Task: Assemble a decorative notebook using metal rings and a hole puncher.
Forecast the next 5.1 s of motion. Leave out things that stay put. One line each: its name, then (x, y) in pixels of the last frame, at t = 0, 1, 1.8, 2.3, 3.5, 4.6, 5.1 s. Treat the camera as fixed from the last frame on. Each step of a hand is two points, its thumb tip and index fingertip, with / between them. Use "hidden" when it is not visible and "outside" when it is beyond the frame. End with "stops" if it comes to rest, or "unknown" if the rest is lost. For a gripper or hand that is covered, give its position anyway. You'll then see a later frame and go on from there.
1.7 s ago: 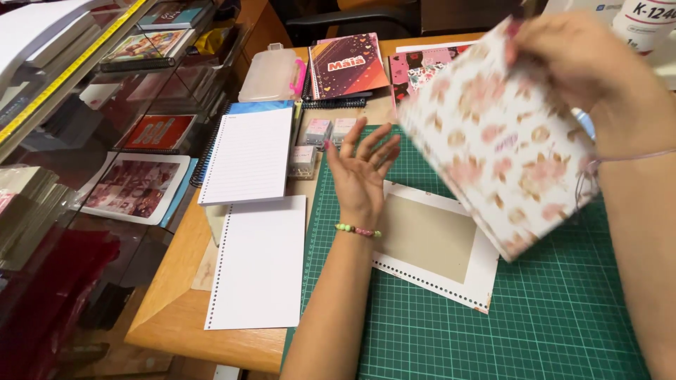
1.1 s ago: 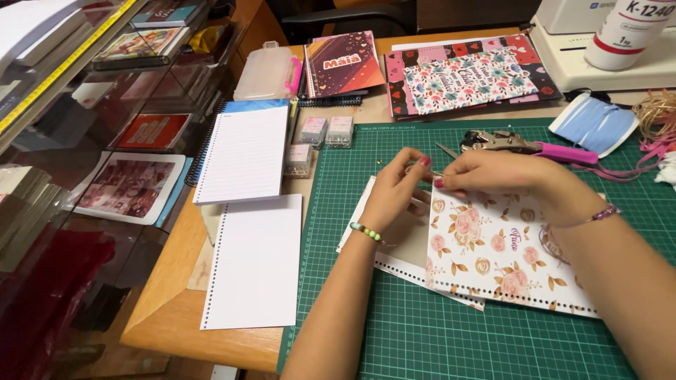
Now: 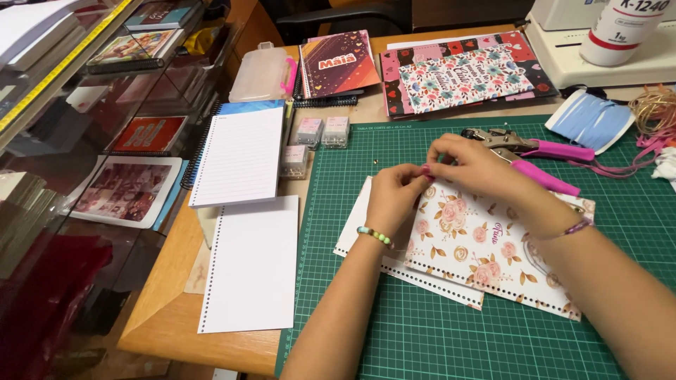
floral notebook cover: (496, 245) (496, 234) (491, 231) (492, 232) (475, 207) (442, 188) (450, 203)
left hand: (430, 180)/(431, 175) (422, 183)/(423, 180) (420, 181)/(422, 178) (422, 180)/(425, 179) (408, 169)/(410, 166) (367, 110)/(370, 117) (389, 138)/(392, 136)
right hand: (427, 170)/(435, 169) (449, 168)/(434, 162) (442, 177)/(429, 175) (434, 176)/(424, 169) (411, 254)/(409, 177) (486, 135)/(464, 107) (470, 139)/(458, 142)

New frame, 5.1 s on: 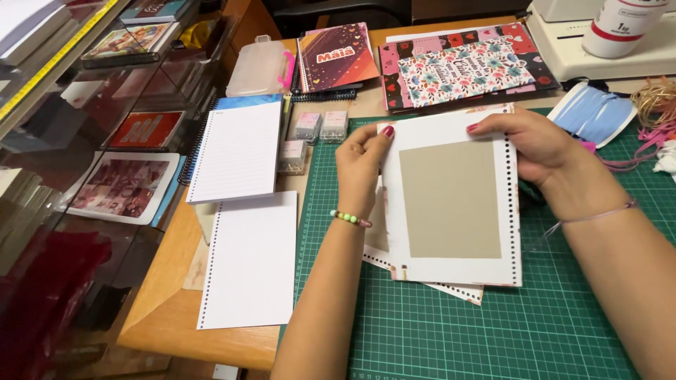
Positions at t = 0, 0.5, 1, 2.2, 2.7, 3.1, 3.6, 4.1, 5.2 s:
floral notebook cover: (451, 198) (454, 210) (471, 224) (475, 223) (476, 227) (475, 223) (478, 221) (424, 82) (467, 52)
gold elastic cord: hidden hidden hidden hidden hidden hidden (410, 243) hidden (443, 55)
left hand: (389, 133)/(392, 130) (395, 139)/(394, 153) (402, 139)/(414, 157) (431, 163)/(429, 153) (428, 160)/(425, 160) (421, 151)/(423, 154) (409, 157)/(408, 154) (361, 122)/(365, 130) (421, 136)/(436, 151)
right hand: (471, 133)/(459, 136) (459, 134)/(464, 91) (426, 152)/(420, 140) (434, 143)/(431, 143) (434, 146)/(433, 121) (433, 149)/(425, 133) (435, 146)/(430, 123) (507, 74)/(525, 76) (439, 130)/(445, 108)

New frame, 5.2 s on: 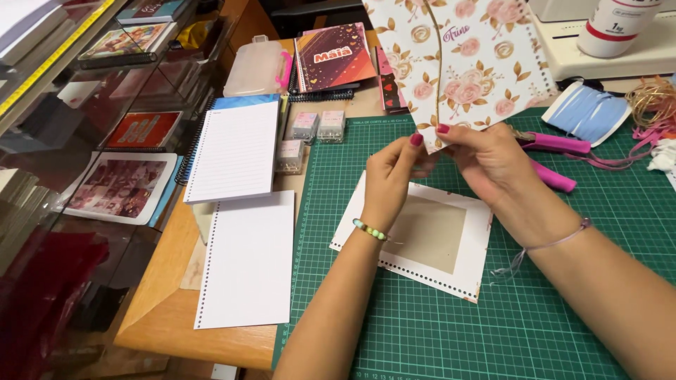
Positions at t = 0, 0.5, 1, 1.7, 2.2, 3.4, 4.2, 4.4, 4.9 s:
floral notebook cover: (463, 55) (462, 57) (458, 58) (450, 60) (413, 56) (428, 59) (446, 67) (447, 66) (435, 66)
gold elastic cord: (439, 58) (444, 61) (443, 65) (450, 69) (373, 75) (380, 64) (395, 69) (398, 71) (385, 71)
left hand: (417, 138)/(433, 153) (432, 147)/(437, 153) (428, 147)/(429, 149) (424, 146)/(425, 151) (406, 140)/(412, 149) (407, 141)/(407, 151) (416, 151)/(418, 156) (421, 154)/(422, 158) (402, 148)/(401, 153)
right hand: (436, 132)/(442, 110) (432, 138)/(435, 130) (430, 135)/(429, 134) (430, 130)/(432, 127) (417, 148)/(418, 142) (464, 104)/(510, 73) (490, 95)/(499, 90) (492, 96)/(503, 92) (475, 101)/(482, 93)

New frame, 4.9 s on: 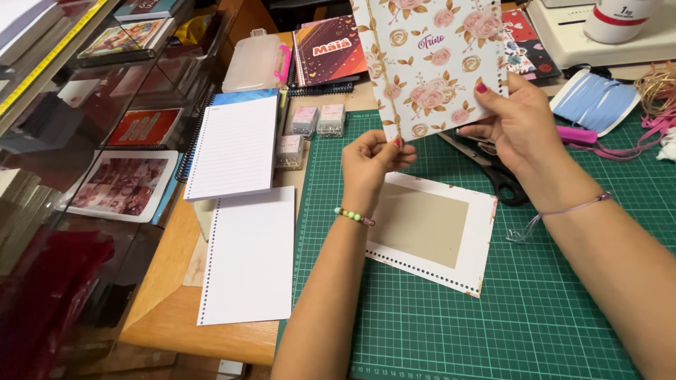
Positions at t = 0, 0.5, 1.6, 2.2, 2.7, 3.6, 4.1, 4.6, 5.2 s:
floral notebook cover: (433, 55) (396, 57) (345, 53) (401, 58) (463, 68) (509, 102) (502, 179) (509, 187) (499, 196)
gold elastic cord: (381, 61) (351, 62) (306, 68) (368, 63) (466, 47) (503, 64) (476, 171) (468, 178) (462, 184)
small metal eyelet: hidden hidden (380, 167) (409, 112) (401, 129) hidden hidden hidden hidden
left hand: (400, 139)/(399, 145) (371, 136)/(373, 141) (344, 131)/(346, 131) (373, 133)/(375, 134) (405, 146)/(398, 157) (400, 139)/(401, 144) (420, 151)/(412, 167) (425, 168)/(420, 181) (419, 172)/(414, 185)
right hand: (475, 90)/(482, 82) (476, 107)/(479, 97) (378, 159)/(372, 157) (412, 112)/(410, 107) (401, 126)/(401, 120) (406, 136)/(402, 130) (430, 151)/(429, 147) (434, 154)/(437, 150) (432, 172)/(430, 169)

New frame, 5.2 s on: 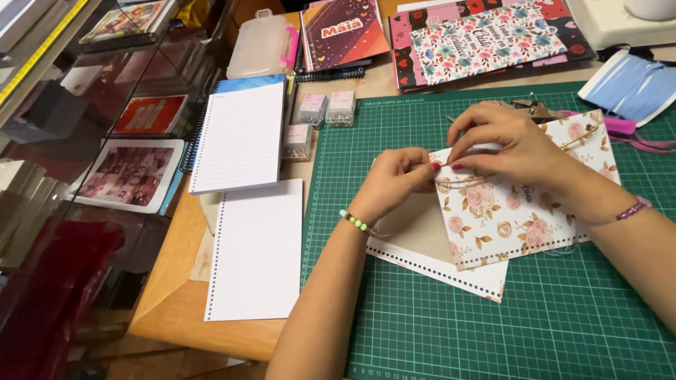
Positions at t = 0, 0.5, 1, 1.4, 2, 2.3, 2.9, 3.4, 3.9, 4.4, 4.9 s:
gold elastic cord: (486, 178) (484, 180) (505, 179) (507, 179) (493, 180) (491, 181) (506, 176) (497, 176) (495, 186) (501, 179) (503, 175)
right hand: (453, 165)/(451, 161) (455, 165)/(454, 166) (460, 166)/(448, 158) (461, 169)/(456, 167) (459, 167)/(447, 148) (460, 161)/(456, 162) (454, 163)/(453, 151) (454, 166)/(447, 164) (466, 167)/(462, 163) (461, 165)/(451, 154) (453, 161)/(451, 160)

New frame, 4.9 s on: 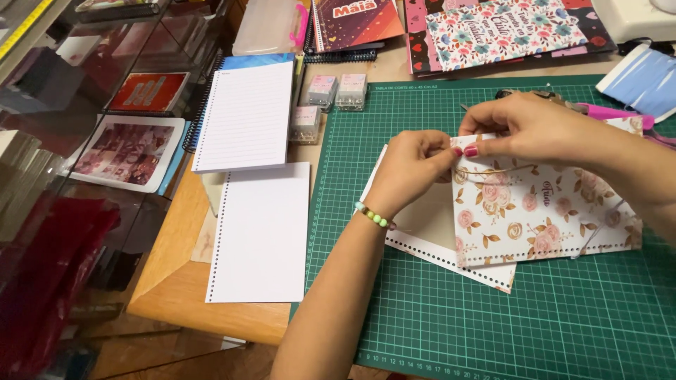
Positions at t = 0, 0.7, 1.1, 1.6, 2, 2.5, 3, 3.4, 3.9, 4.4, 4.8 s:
floral notebook cover: (547, 194) (553, 207) (544, 206) (560, 202) (551, 183) (551, 140) (483, 70) (509, 106) (533, 153) (520, 156) (517, 166)
gold elastic cord: (523, 167) (542, 178) (545, 171) (525, 169) (517, 161) (528, 139) (499, 149) (472, 159) (476, 150) (461, 148) (473, 148)
small metal eyelet: hidden hidden (464, 151) (454, 148) (463, 130) (466, 88) (452, 88) (441, 88) (426, 89) (416, 96) (417, 93)
left hand: (455, 152)/(452, 168) (456, 158)/(456, 174) (453, 148)/(452, 160) (450, 135)/(447, 158) (452, 126)/(465, 133) (455, 141)/(463, 104) (436, 132)/(441, 135) (437, 118)/(445, 110) (437, 101)/(435, 103) (427, 103)/(421, 120) (424, 103)/(423, 114)
right hand: (470, 151)/(468, 150) (468, 157)/(482, 159) (470, 137)/(476, 158) (464, 149)/(485, 159) (477, 135)/(487, 142) (489, 98)/(504, 90) (478, 122)/(465, 123) (463, 108)/(458, 102) (458, 85)/(457, 86) (447, 96)/(444, 95) (437, 104)/(436, 84)

